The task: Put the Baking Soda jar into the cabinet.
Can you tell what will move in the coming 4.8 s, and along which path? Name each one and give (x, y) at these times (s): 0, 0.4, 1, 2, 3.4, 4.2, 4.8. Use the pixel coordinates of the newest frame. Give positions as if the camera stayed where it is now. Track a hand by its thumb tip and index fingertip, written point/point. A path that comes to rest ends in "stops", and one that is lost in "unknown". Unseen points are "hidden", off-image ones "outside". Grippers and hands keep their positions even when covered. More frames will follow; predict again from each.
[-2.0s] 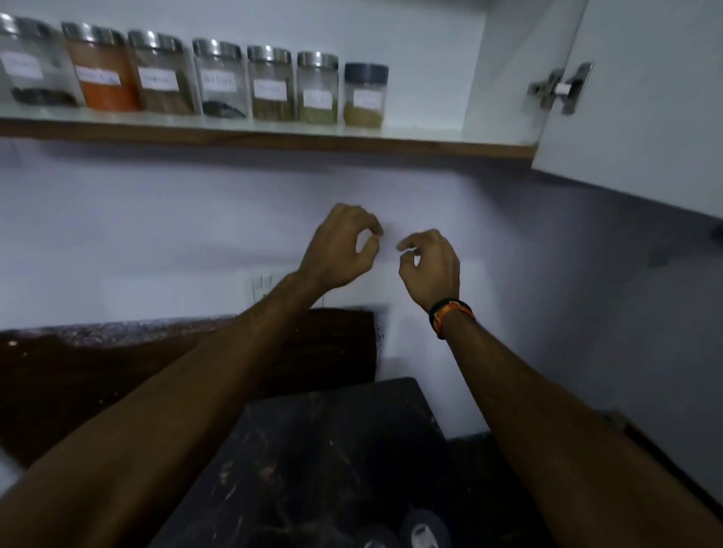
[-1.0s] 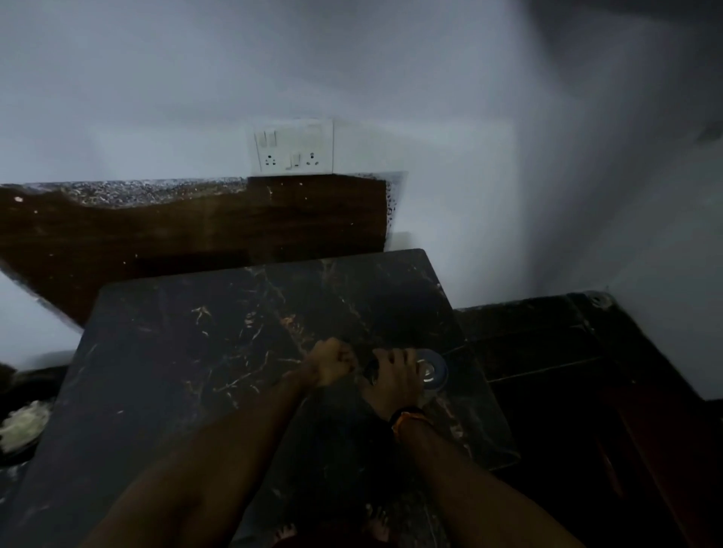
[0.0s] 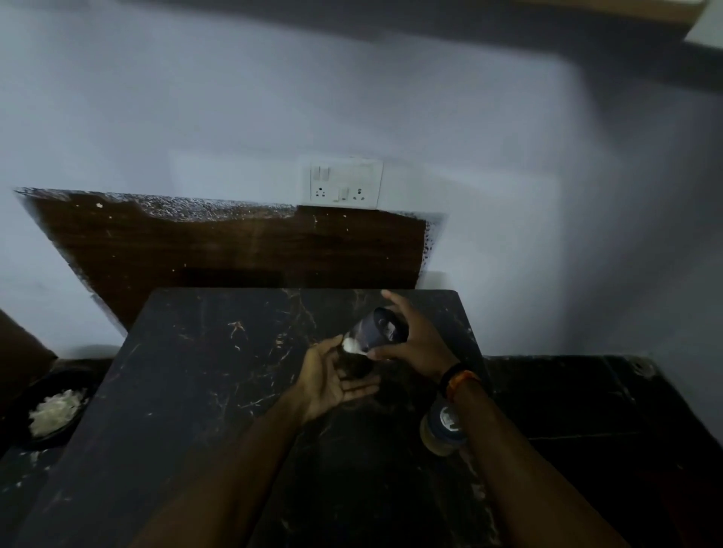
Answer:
grey-lidded jar labelled Black Pepper: (371, 338) (373, 294) (405, 239) outside outside outside outside
left hand: (345, 339)/(364, 351) (363, 312)/(366, 300) (389, 263)/(382, 245) (489, 43)/outside outside outside outside
right hand: (369, 356)/(383, 294) (387, 292)/(399, 262) (419, 227)/(415, 214) outside outside outside outside

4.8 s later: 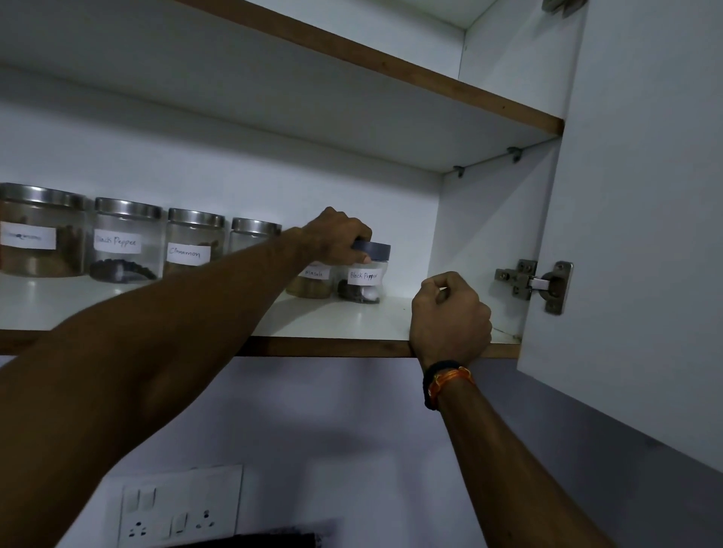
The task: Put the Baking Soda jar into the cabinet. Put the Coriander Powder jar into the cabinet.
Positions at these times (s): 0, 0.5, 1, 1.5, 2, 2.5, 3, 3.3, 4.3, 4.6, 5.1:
left hand: (368, 254)/(356, 248) (365, 253)/(367, 236) (390, 283)/(386, 255) (362, 393)/(369, 355) outside outside outside outside outside outside outside
right hand: (444, 282)/(433, 284) (445, 284)/(431, 286) (424, 293)/(418, 298) (402, 365)/(400, 341) outside outside outside outside outside outside (357, 547)/(348, 491)

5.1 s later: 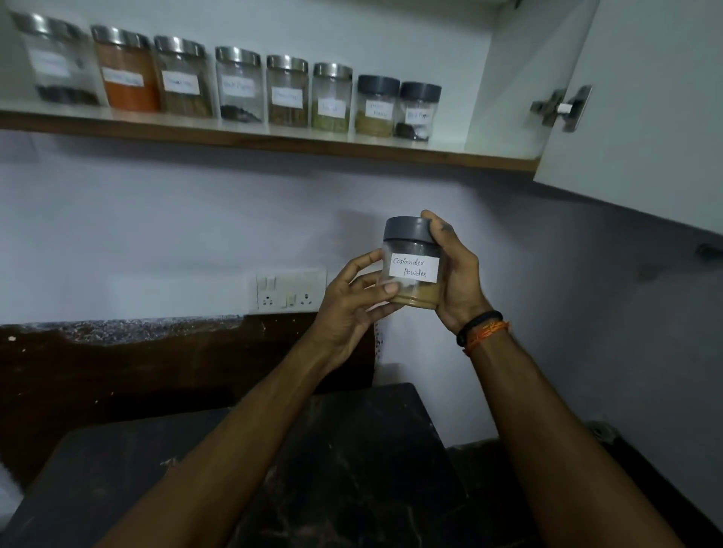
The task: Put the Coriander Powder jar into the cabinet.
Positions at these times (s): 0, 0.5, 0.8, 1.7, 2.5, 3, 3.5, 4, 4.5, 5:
grey-lidded jar labelled Coriander Powder: (412, 262) (440, 199) (460, 159) (435, 69) (453, 107) (461, 109) stops
left hand: (395, 289)/(386, 256) (427, 178)/(416, 172) (470, 136)/(461, 123) (440, 52)/(429, 45) (460, 98)/(454, 90) (466, 102)/(459, 95) (468, 102)/(461, 95) (467, 104)/(460, 95) (464, 93)/(469, 66) (441, 116)/(441, 95)
right hand: (433, 229)/(422, 223) (456, 162)/(442, 154) (481, 116)/(472, 99) (494, 122)/(488, 111) (499, 120)/(498, 108) (501, 115)/(490, 118) (501, 115)/(488, 118) (502, 115)/(488, 120) (502, 118)/(487, 124) (480, 127)/(474, 135)

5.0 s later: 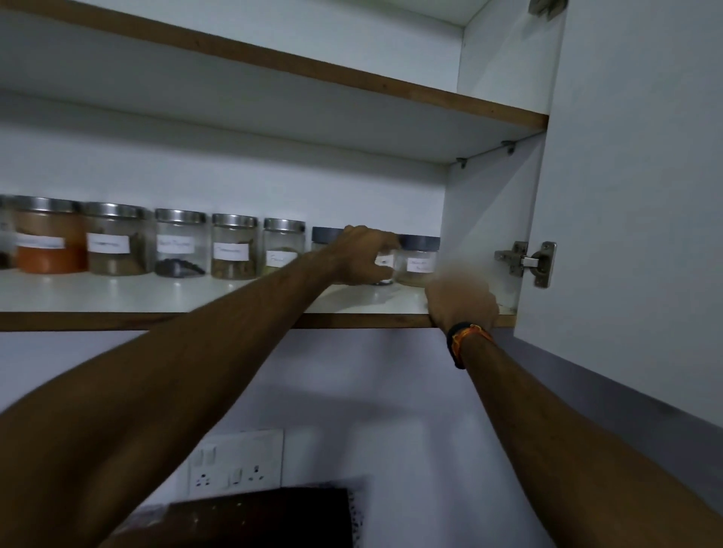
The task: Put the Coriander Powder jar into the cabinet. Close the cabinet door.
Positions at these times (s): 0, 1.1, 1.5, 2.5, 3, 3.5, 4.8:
left hand: (395, 271)/(394, 249) outside outside unknown
right hand: (440, 281)/(434, 288) (94, 282)/(80, 283) outside unknown

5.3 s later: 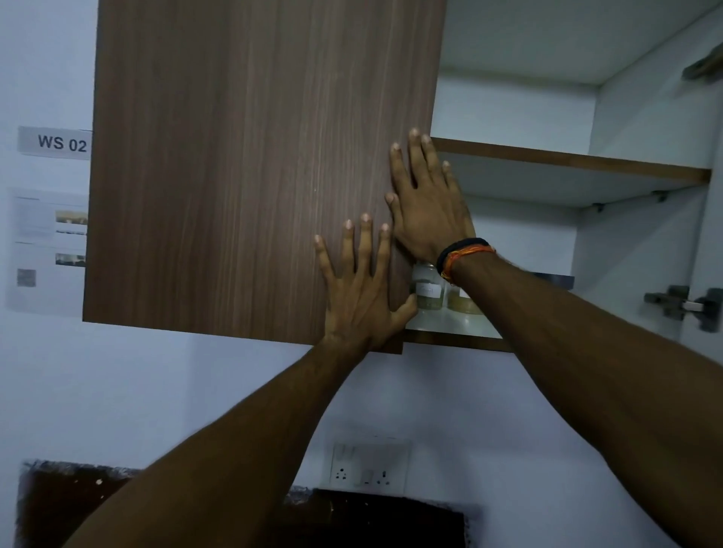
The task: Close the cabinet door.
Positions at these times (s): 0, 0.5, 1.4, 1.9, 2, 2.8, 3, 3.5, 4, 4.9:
left wooden cabinet door: (258, 172) (245, 183) hidden hidden hidden (266, 167) stops
right wooden cabinet door: (707, 260) (707, 260) (707, 260) outside outside outside outside (642, 178) (607, 195) (557, 205)
left hand: (422, 289)/(380, 229) (431, 304)/(409, 233) outside unknown
right hand: (394, 195)/(405, 148) (430, 220)/(426, 197) outside unknown

